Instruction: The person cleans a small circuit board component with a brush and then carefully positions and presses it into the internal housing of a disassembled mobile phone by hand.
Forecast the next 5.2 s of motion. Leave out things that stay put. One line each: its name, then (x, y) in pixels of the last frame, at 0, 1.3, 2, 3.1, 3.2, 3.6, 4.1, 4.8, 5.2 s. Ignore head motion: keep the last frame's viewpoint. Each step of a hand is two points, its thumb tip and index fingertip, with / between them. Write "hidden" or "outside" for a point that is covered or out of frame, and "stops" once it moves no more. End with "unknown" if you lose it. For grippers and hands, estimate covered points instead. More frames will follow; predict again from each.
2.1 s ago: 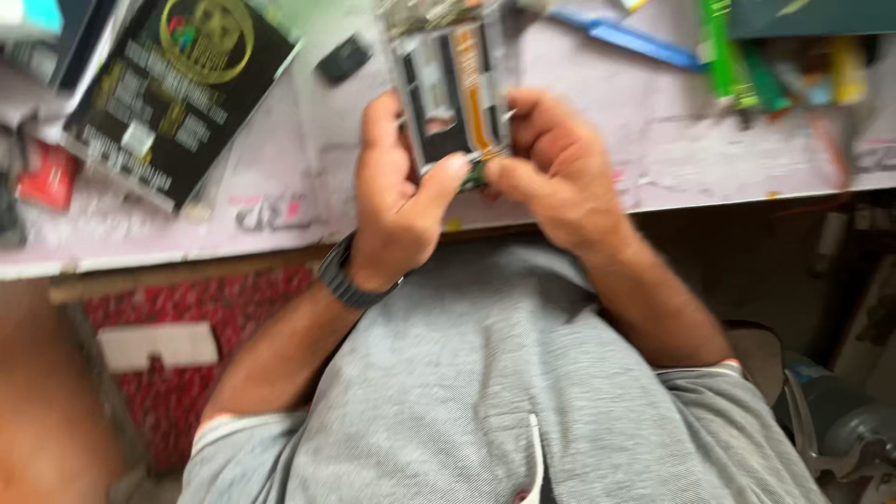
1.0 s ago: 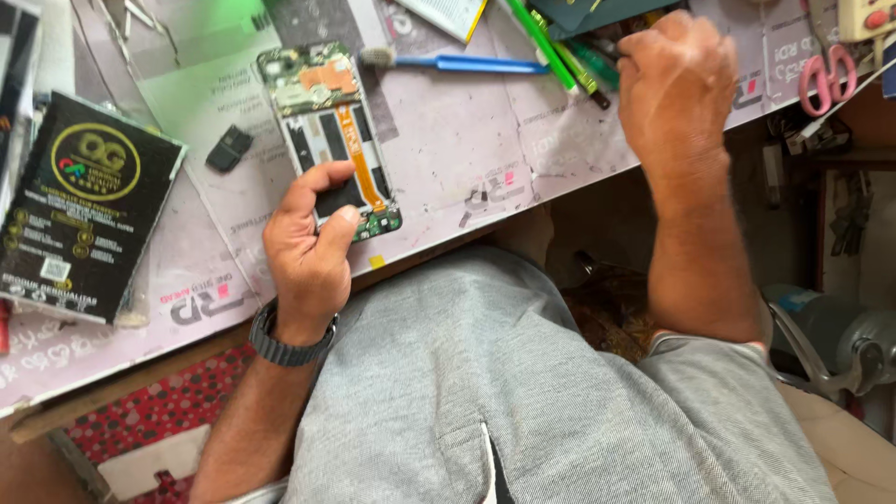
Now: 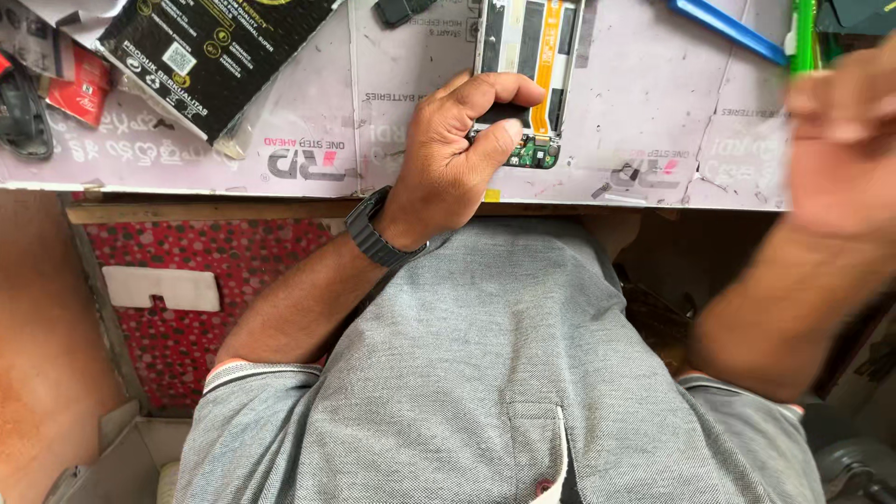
metal tweezers: hidden (649, 155) (651, 154) (649, 156) (649, 156) (681, 162) (699, 97) stops
left hand: (511, 127)/(537, 99) (518, 135)/(541, 95) (520, 134)/(541, 100) (519, 143)/(537, 107) (522, 143)/(538, 107) (520, 141)/(532, 106) (522, 135)/(531, 106) (532, 131)/(545, 96) (529, 133)/(550, 90)
right hand: outside/(895, 56) (616, 149)/(639, 151) (618, 145)/(644, 151) (610, 150)/(636, 156) (607, 151)/(635, 156) (638, 160)/(659, 152) (615, 125)/(666, 86) (555, 133)/(573, 41) (553, 130)/(564, 52)

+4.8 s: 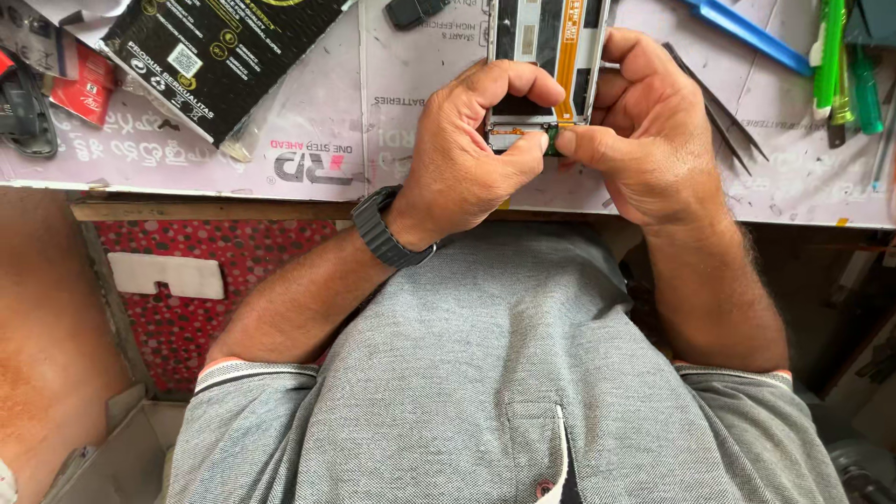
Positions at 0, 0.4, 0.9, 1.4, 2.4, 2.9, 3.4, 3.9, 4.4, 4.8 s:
disassembled mobile phone: (547, 50) (546, 52) (549, 52) (551, 52) (553, 54) (558, 59) stops
left hand: (538, 135)/(552, 100) (535, 137)/(557, 94) (538, 136)/(554, 101) (535, 137)/(555, 105) (520, 130)/(558, 97) (528, 137)/(564, 107) (519, 144)/(552, 77) (516, 141)/(556, 69) (522, 142)/(557, 73) (542, 139)/(557, 87)
right hand: (562, 138)/(582, 40) (560, 135)/(573, 52) (559, 125)/(576, 51) (560, 127)/(576, 55) (559, 129)/(578, 49) (564, 136)/(573, 47) (559, 128)/(572, 40) (561, 138)/outside (561, 137)/outside (557, 138)/outside

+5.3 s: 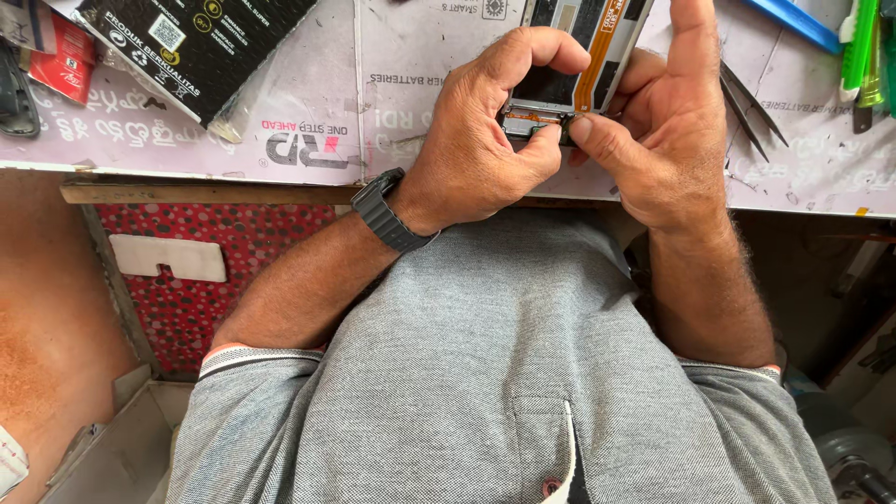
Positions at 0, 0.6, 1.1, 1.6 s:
left hand: (556, 129)/(569, 74) (534, 133)/(572, 69) (526, 132)/(578, 62) (526, 128)/(578, 46)

